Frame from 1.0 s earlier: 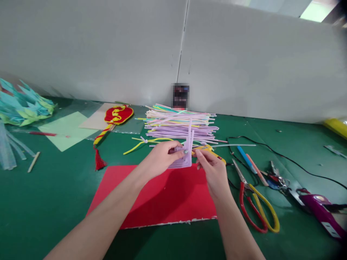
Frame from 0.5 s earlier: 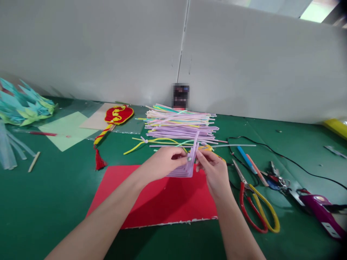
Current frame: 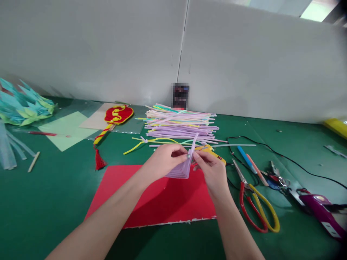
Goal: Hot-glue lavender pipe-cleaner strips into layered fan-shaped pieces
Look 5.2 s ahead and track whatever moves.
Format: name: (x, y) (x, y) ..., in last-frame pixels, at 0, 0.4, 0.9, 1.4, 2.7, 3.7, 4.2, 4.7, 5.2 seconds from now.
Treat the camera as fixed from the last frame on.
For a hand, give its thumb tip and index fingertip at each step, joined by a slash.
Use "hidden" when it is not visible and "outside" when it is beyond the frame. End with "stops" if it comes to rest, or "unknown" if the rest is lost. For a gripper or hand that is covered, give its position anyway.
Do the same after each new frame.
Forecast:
lavender pipe-cleaner fan piece: (183, 168) (183, 168) (182, 169) (183, 170) (177, 154) (201, 144) (196, 149) stops
left hand: (188, 156)/(190, 158) (187, 157)/(189, 158) (187, 157)/(187, 160) (187, 158)/(187, 161) (179, 141)/(179, 141) (185, 144)/(183, 145) (181, 139)/(181, 146) (186, 152)/(188, 152) (186, 153)/(189, 153)
right hand: (194, 154)/(193, 153) (195, 154)/(193, 152) (194, 154)/(192, 154) (194, 154)/(192, 153) (189, 157)/(186, 156) (201, 151)/(202, 148) (195, 154)/(194, 149) stops

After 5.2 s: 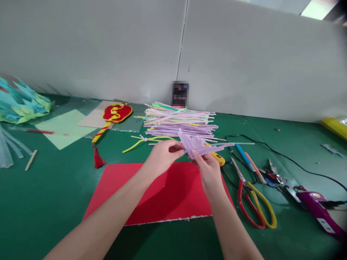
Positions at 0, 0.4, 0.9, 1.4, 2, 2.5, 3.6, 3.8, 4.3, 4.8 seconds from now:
left hand: (185, 151)/(188, 151) (184, 150)/(187, 151) (184, 150)/(186, 151) (183, 149)/(186, 150) (182, 146)/(185, 147) (178, 141)/(179, 139) (175, 134)/(174, 134) stops
right hand: (193, 150)/(192, 148) (193, 151)/(191, 148) (193, 152)/(191, 148) (192, 152)/(191, 150) (192, 152)/(190, 152) (191, 153)/(189, 153) (189, 154)/(187, 154) stops

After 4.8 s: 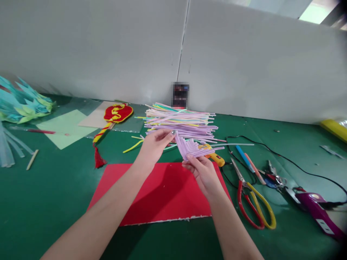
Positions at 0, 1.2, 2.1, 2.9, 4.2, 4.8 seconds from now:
left hand: (177, 133)/(177, 135) (176, 131)/(175, 134) (175, 131)/(176, 134) (174, 137)/(174, 131) (175, 136)/(174, 134) (182, 145)/(180, 136)

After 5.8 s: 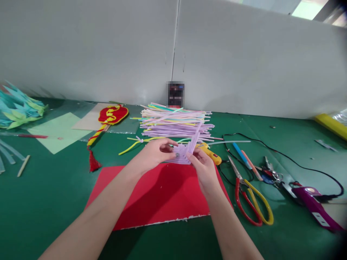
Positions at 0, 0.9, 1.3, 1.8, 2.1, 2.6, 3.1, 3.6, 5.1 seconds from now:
lavender pipe-cleaner fan piece: (184, 152) (174, 139) (177, 142) (161, 147) (159, 151) (163, 153) stops
yellow hot glue gun: (208, 152) (201, 150) (200, 149) (205, 143) (211, 139) (193, 159) (193, 158) (193, 157) (200, 149)
left hand: (176, 155)/(178, 147) (182, 151)/(183, 145) (187, 148)/(186, 146) (172, 153)/(169, 149) (169, 155)/(164, 151) (175, 157)/(171, 155) (175, 156)/(174, 155) (174, 156)/(173, 155) (172, 156)/(171, 155)
right hand: (186, 153)/(187, 151) (207, 149)/(205, 147) (201, 154)/(206, 153) (204, 150)/(209, 145) (196, 150)/(208, 150) (182, 166)/(185, 160) (180, 164)/(186, 160) (181, 164)/(187, 159) (197, 158)/(202, 154)

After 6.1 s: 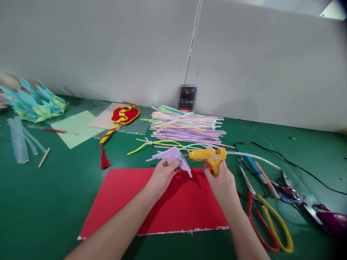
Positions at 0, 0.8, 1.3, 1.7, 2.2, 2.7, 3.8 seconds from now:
lavender pipe-cleaner fan piece: (173, 156) (173, 155) (170, 153) (167, 152) (164, 151) (162, 150) (169, 153)
yellow hot glue gun: (210, 157) (210, 157) (209, 157) (209, 157) (209, 158) (208, 158) (204, 154)
left hand: (180, 160)/(180, 159) (180, 160)/(178, 158) (178, 158)/(176, 156) (175, 156)/(174, 155) (172, 154)/(170, 154) (169, 152)/(166, 153) (174, 158)/(173, 158)

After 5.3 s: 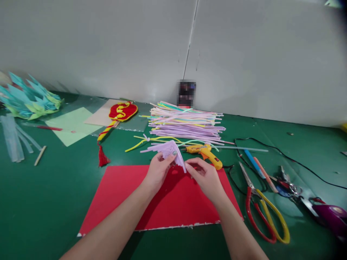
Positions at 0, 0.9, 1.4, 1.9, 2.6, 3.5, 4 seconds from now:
lavender pipe-cleaner fan piece: (170, 150) (168, 149) (168, 150) (169, 149) (169, 149) (170, 149) (178, 156)
left hand: (176, 154)/(174, 153) (174, 152)/(172, 153) (174, 153)/(172, 153) (174, 153)/(172, 153) (174, 153)/(172, 152) (174, 153)/(173, 152) (183, 160)/(181, 159)
right hand: (187, 166)/(184, 165) (189, 164)/(187, 166) (188, 164)/(185, 168) (187, 166)/(184, 169) (186, 166)/(184, 170) (185, 167)/(182, 170) (197, 157)/(195, 162)

